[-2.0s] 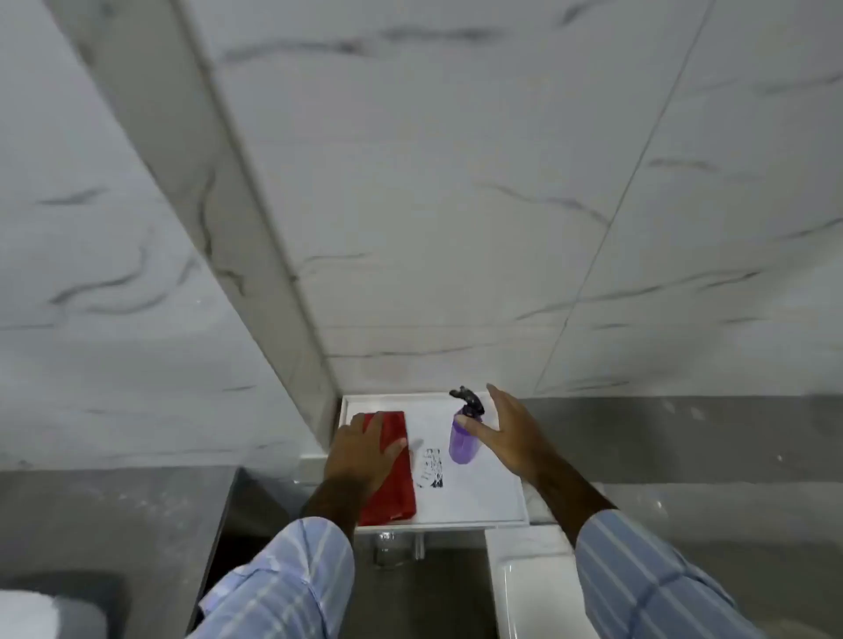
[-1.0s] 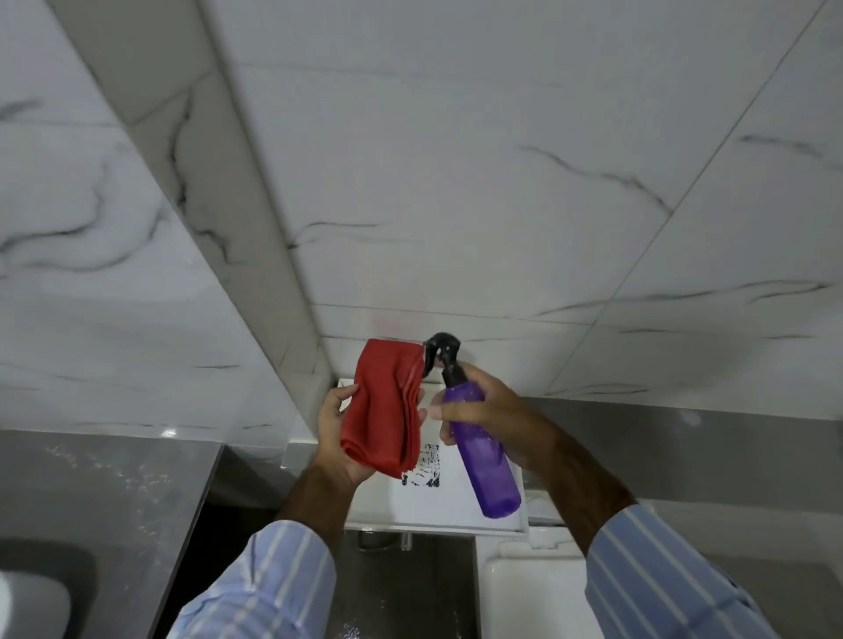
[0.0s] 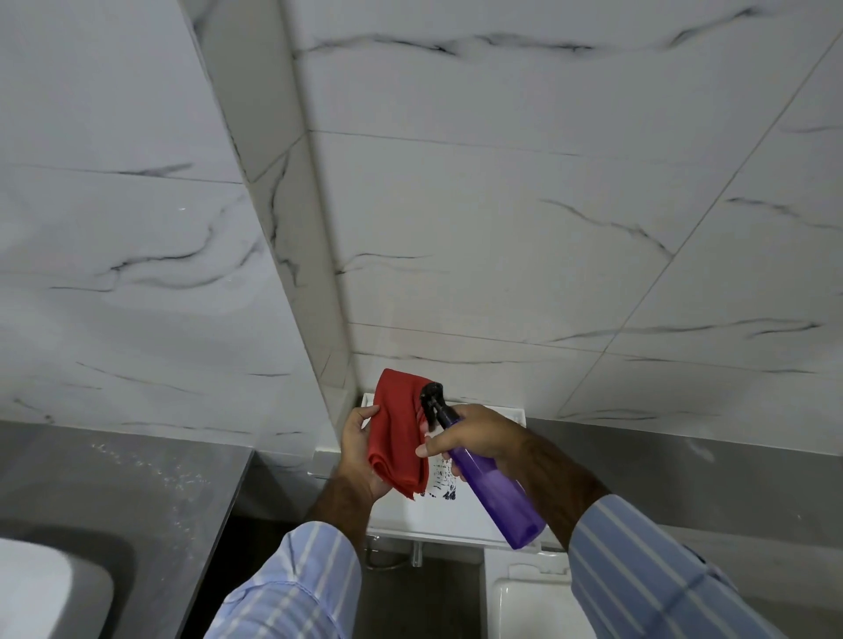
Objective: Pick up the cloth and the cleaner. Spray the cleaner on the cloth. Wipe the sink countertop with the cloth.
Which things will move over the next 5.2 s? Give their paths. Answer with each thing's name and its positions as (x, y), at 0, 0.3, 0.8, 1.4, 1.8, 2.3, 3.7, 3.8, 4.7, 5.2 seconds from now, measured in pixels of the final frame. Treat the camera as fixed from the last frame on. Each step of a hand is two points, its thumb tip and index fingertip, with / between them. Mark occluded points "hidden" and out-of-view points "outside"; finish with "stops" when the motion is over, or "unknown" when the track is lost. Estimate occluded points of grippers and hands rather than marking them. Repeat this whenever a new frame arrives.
red folded cloth: (400, 432) (397, 428) (392, 444) (386, 464) (293, 512) (86, 469) (58, 471) (88, 481) (145, 481) (148, 497)
purple spray bottle: (486, 476) (480, 469) (456, 453) (469, 454) stops
left hand: (385, 409)/(417, 411) (382, 404)/(416, 404) (378, 423)/(412, 428) (379, 443)/(409, 445) (280, 501)/(329, 487) (24, 513)/(50, 490) outside outside outside outside
right hand: (421, 460)/(433, 444) (421, 447)/(431, 435) (437, 431)/(432, 427) (523, 458)/(512, 459) (303, 450)/(302, 459) (118, 435)/(127, 424) (39, 475)/(37, 445) (66, 492)/(60, 463) (111, 490)/(130, 451) (126, 510)/(127, 470)

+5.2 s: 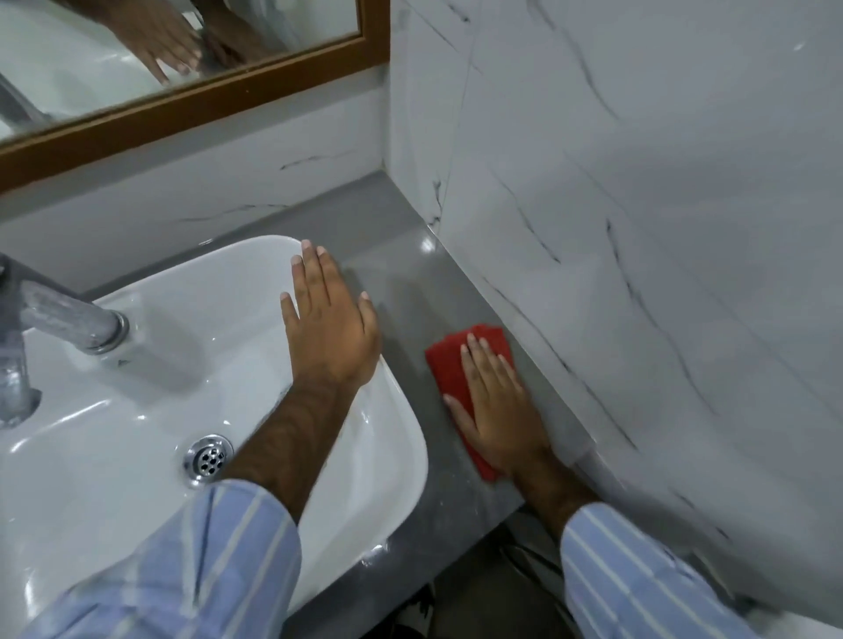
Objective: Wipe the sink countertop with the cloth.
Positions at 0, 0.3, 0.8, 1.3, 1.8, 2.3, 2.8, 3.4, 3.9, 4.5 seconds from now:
red folded cloth: (474, 398) (509, 416) (526, 429) (513, 459) (455, 504) (347, 588) outside outside outside outside
left hand: (358, 295)/(316, 254) (360, 292)/(319, 252) (362, 294)/(320, 253) (360, 295)/(322, 256) (295, 565)/(263, 473) outside outside outside outside unknown
right hand: (451, 394)/(473, 347) (477, 396)/(512, 363) (505, 415)/(529, 374) (482, 452)/(512, 414) (424, 520)/(449, 470) (328, 634)/(343, 561) outside outside outside outside

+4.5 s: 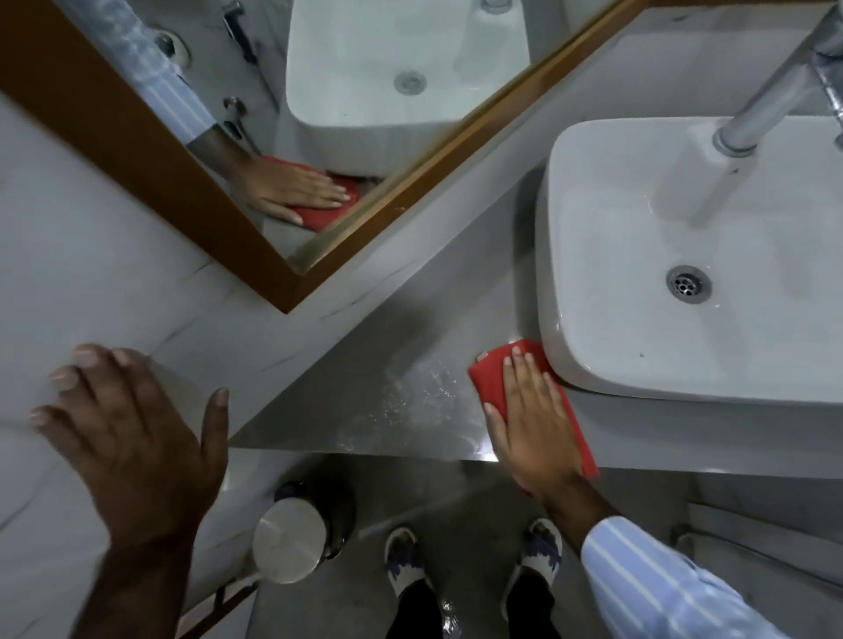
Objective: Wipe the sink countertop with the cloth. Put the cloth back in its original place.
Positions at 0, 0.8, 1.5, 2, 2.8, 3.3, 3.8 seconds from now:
red folded cloth: (529, 411) (485, 367) (364, 402) (434, 410) (440, 406) (459, 409) (738, 518)
left hand: (212, 402)/(114, 363) (213, 376)/(103, 349) (211, 382)/(98, 356) (210, 380)/(95, 357) (324, 401)/(276, 357) (425, 379)/(410, 373) (686, 481)/(678, 458)
right hand: (494, 405)/(514, 362) (445, 353)/(472, 313) (321, 419)/(329, 367) (393, 404)/(419, 365) (442, 398)/(478, 359) (473, 436)/(496, 440) (798, 563)/(801, 567)

